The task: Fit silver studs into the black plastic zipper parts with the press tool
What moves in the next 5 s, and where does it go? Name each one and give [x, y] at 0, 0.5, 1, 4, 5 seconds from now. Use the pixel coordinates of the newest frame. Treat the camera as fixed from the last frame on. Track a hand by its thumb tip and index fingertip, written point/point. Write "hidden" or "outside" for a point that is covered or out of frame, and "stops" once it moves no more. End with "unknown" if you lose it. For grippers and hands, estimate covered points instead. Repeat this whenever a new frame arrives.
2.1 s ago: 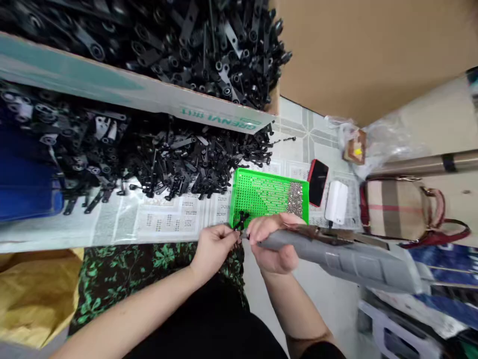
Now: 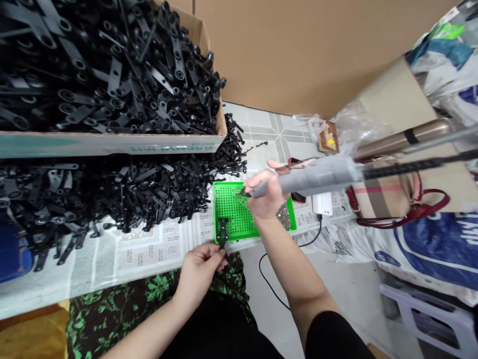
grey electric press tool: [306, 179] [314, 243] [315, 248] [301, 229] [301, 229]
right hand: [273, 177]/[269, 165] [270, 248]/[261, 222] [265, 252]/[259, 225] unknown

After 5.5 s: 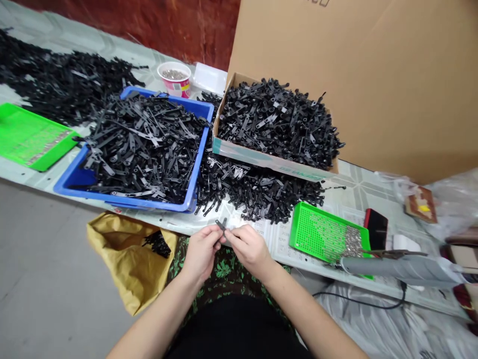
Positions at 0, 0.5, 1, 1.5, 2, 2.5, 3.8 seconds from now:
black plastic part assembly: [221, 226] [229, 232] [243, 237] [246, 236] [254, 227] [260, 226] [264, 240]
left hand: [228, 230]/[225, 232] [234, 233]/[231, 237] [246, 241]/[243, 249] [250, 242]/[247, 238] [262, 235]/[256, 232] [268, 234]/[262, 224] [271, 250]/[267, 236]
right hand: [231, 238]/[223, 233] [246, 217]/[243, 216] [245, 224]/[243, 217] [260, 211]/[258, 205] [305, 141]/[297, 144] [261, 223]/[256, 215] [263, 232]/[257, 221]

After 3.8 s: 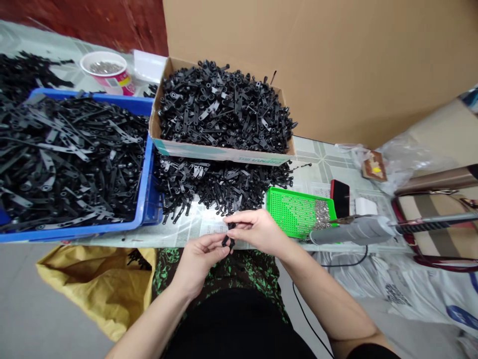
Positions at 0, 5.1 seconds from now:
right hand: [226, 232]/[219, 221] [335, 231]/[329, 226]

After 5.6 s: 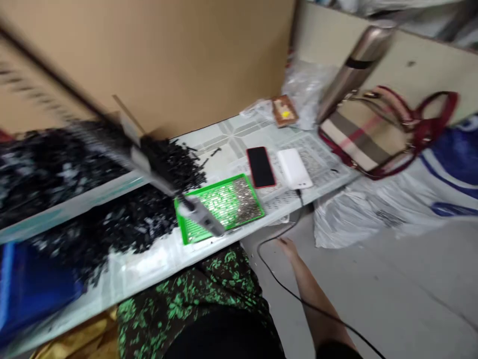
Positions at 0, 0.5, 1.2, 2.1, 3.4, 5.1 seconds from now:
grey electric press tool: [200, 215] [200, 215] [191, 180] [197, 181] [155, 215] [156, 217]
black plastic part assembly: hidden [138, 296] [185, 252] [189, 245] stops

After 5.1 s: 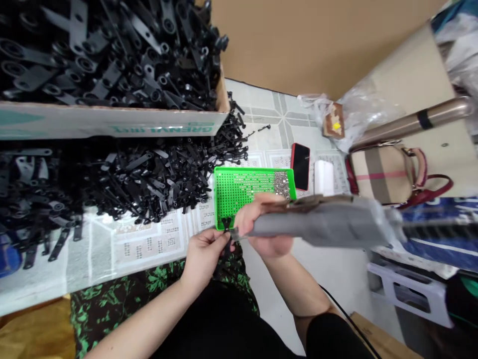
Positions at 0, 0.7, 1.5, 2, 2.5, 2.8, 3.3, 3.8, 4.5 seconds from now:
grey electric press tool: [317, 221] [309, 172] [318, 215] [311, 234] [344, 195] [307, 156] [302, 163] [328, 222] [322, 227]
black plastic part assembly: [227, 231] [214, 225] [215, 226] [214, 225] [207, 230] [231, 237] [232, 231] [232, 226] [231, 227]
left hand: [231, 234]/[230, 247] [219, 224]/[214, 224] [219, 225]/[216, 230] [217, 226]/[216, 232] [216, 231]/[212, 233] [237, 233]/[231, 239] [239, 233]/[232, 237] [233, 231]/[231, 243] [232, 232]/[231, 243]
right hand: [296, 242]/[261, 197] [287, 174]/[277, 158] [290, 235]/[261, 200] [271, 252]/[249, 210] [301, 203]/[276, 166] [286, 156]/[276, 145] [281, 165]/[271, 151] [310, 238]/[278, 204] [298, 243]/[268, 207]

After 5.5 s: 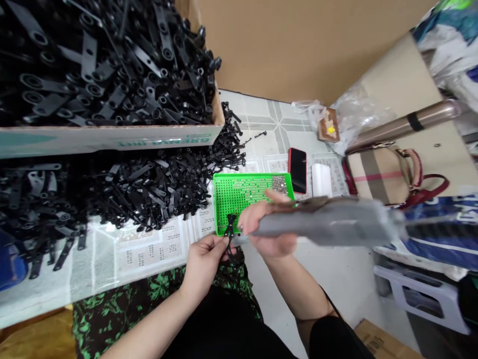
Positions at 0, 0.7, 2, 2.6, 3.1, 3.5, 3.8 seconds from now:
grey electric press tool: [325, 222] [294, 170] [319, 236] [317, 244] [321, 248] [317, 260] [316, 272]
right hand: [294, 236]/[266, 193] [270, 169]/[275, 157] [283, 249]/[266, 214] [279, 255]/[262, 217] [280, 257]/[265, 218] [269, 267]/[254, 230] [253, 271]/[241, 231]

